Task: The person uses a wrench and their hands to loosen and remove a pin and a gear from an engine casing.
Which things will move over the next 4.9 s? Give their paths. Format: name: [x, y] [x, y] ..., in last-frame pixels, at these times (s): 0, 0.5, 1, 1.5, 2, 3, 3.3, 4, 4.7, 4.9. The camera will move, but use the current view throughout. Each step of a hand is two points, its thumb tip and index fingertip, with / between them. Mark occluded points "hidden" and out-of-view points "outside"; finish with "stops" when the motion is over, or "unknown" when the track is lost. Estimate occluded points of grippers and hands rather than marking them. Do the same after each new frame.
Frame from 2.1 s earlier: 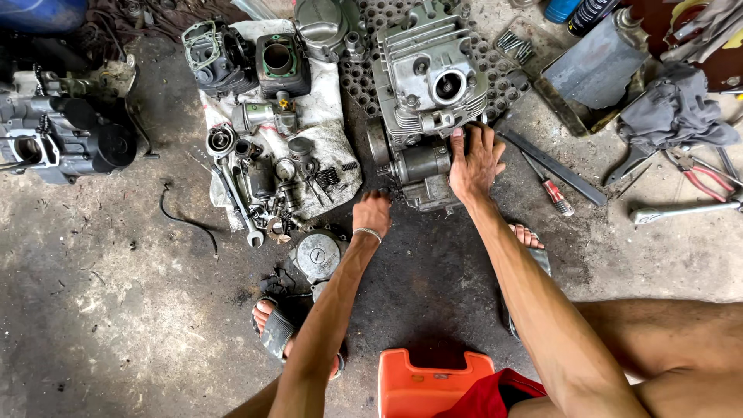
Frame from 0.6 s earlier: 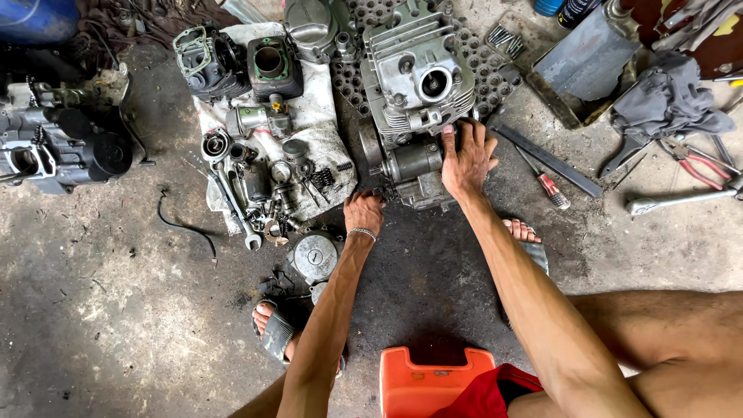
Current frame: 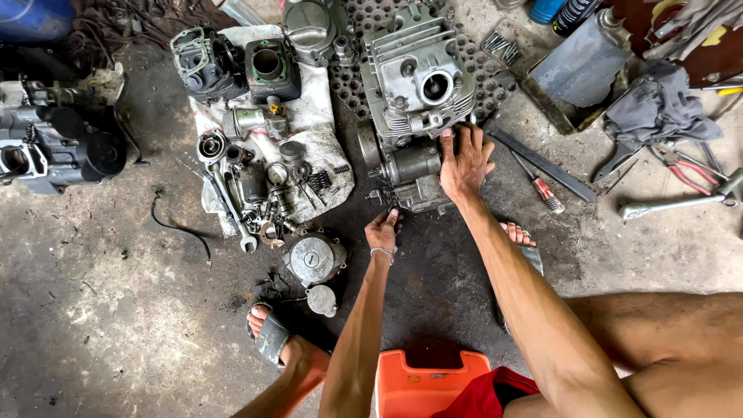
small steel wrench: [389, 209] [375, 200] [380, 204] [380, 206] [372, 201] [375, 204] [372, 207] hidden hidden hidden
left hand: [398, 210]/[394, 211] [381, 209]/[380, 208] [385, 207]/[382, 207] [389, 206]/[384, 208] [378, 213]/[377, 210] [386, 208]/[379, 210] [383, 211]/[378, 211] [386, 202]/[383, 207] [376, 205]/[383, 207] [378, 204]/[384, 209]

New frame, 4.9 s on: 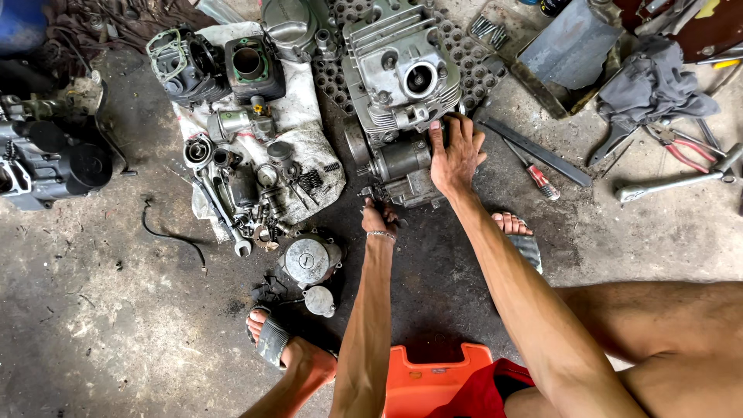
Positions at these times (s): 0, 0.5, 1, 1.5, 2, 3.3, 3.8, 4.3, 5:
left hand: [371, 201]/[377, 205] [368, 201]/[383, 203] [369, 201]/[378, 202] [367, 199]/[381, 204] [371, 198]/[379, 205] [371, 202]/[379, 205] [366, 203]/[386, 205] [371, 200]/[383, 209] [381, 200]/[356, 187]

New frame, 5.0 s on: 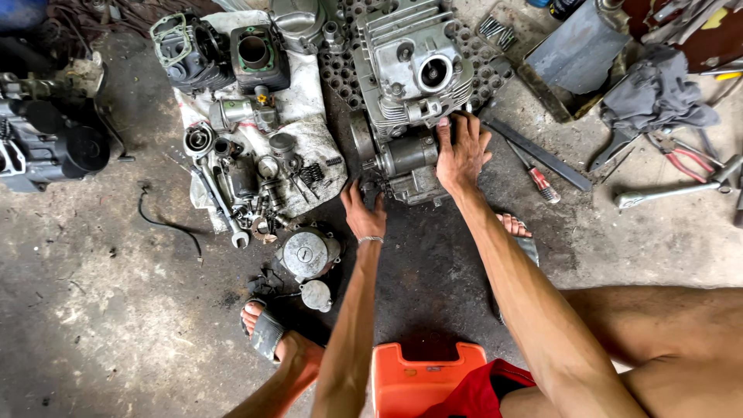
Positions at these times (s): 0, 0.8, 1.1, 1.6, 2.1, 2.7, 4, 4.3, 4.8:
small dark metal gear: hidden [372, 185] [372, 188] [374, 189] [373, 189] [372, 190] [372, 193] [371, 193] [360, 224]
left hand: [382, 195]/[358, 180] [375, 194]/[375, 184] [373, 196]/[372, 189] [372, 196]/[372, 189] [379, 195]/[370, 185] [376, 198]/[370, 188] [377, 194]/[373, 184] [377, 194]/[372, 188] [371, 230]/[362, 228]

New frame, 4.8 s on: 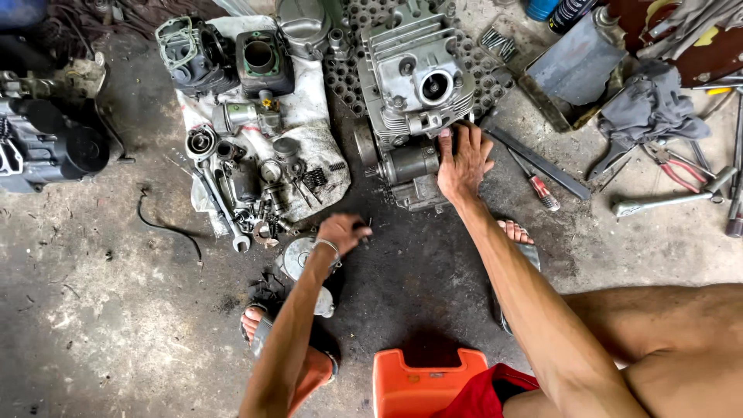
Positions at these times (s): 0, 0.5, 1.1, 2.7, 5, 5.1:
grey finned motorcycle engine: [414, 111] [415, 108] [418, 125] [456, 126] [436, 132] [461, 130]
small dark metal gear: [362, 229] [374, 238] [387, 248] stops
left hand: [373, 235]/[364, 233] [387, 240]/[370, 211] [470, 42]/[431, 4] [492, 89]/[490, 41] [474, 101]/[446, 110] [490, 100]/[478, 99]
right hand: [446, 128]/[449, 131] [448, 126]/[453, 129] [444, 130]/[449, 133] [469, 183]/[462, 178] [465, 173]/[461, 160] [470, 164]/[459, 161]

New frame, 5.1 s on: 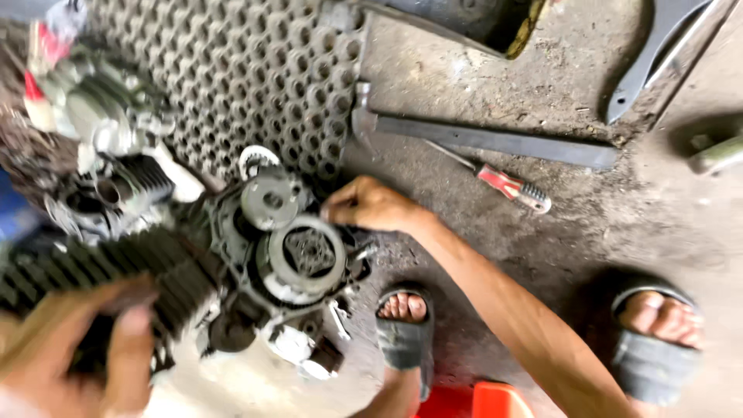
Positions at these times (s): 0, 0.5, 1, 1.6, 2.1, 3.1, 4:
grey finned motorcycle engine: [203, 284] [108, 374] [122, 334] outside outside outside outside
left hand: [137, 303]/[144, 283] [119, 286]/[118, 286] [54, 319]/[67, 269] outside [348, 303]/[335, 294] [307, 280]/[290, 260] [265, 272]/[286, 265]
right hand: [327, 218]/[316, 214] [396, 248]/[398, 232] [422, 265]/[433, 253] outside outside outside outside

